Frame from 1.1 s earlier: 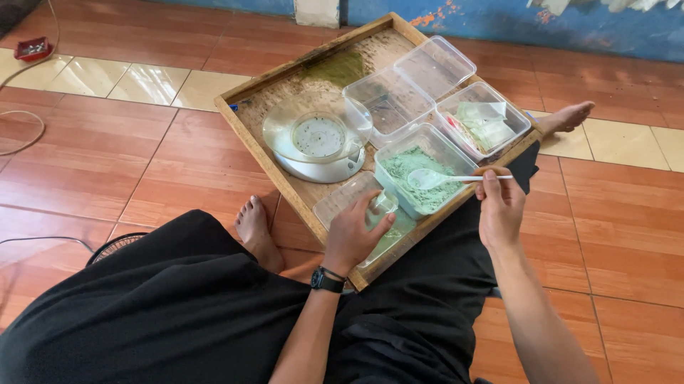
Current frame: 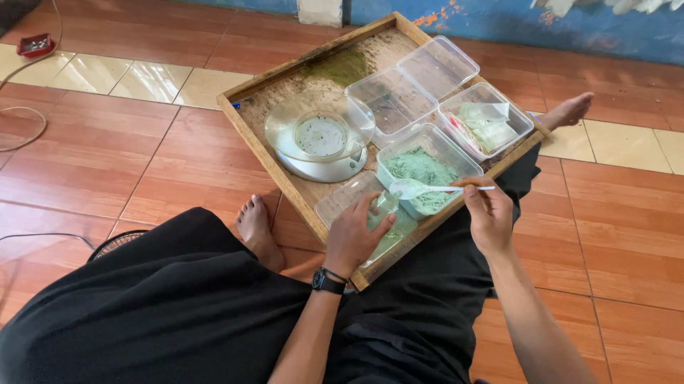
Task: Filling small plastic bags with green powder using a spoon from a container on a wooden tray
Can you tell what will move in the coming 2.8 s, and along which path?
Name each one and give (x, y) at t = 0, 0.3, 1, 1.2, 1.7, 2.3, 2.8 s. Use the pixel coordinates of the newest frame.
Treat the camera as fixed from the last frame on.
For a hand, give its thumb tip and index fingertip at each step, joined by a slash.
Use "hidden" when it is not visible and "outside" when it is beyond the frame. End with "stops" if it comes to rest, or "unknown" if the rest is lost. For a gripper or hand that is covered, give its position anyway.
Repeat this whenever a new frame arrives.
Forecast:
white plastic spoon: (434, 189) (457, 176) (457, 180) (458, 180) (465, 179) stops
left hand: (396, 213)/(380, 195) (397, 212)/(381, 193) (405, 213)/(385, 185) (410, 211)/(382, 174) (470, 194)/(467, 196) (479, 211)/(463, 211) (469, 221)/(455, 225)
right hand: (465, 187)/(456, 187) (489, 174)/(478, 176) (486, 175)/(476, 175) (487, 175)/(476, 174) (487, 176)/(480, 175) (490, 174)/(481, 174) (493, 174)/(484, 174)

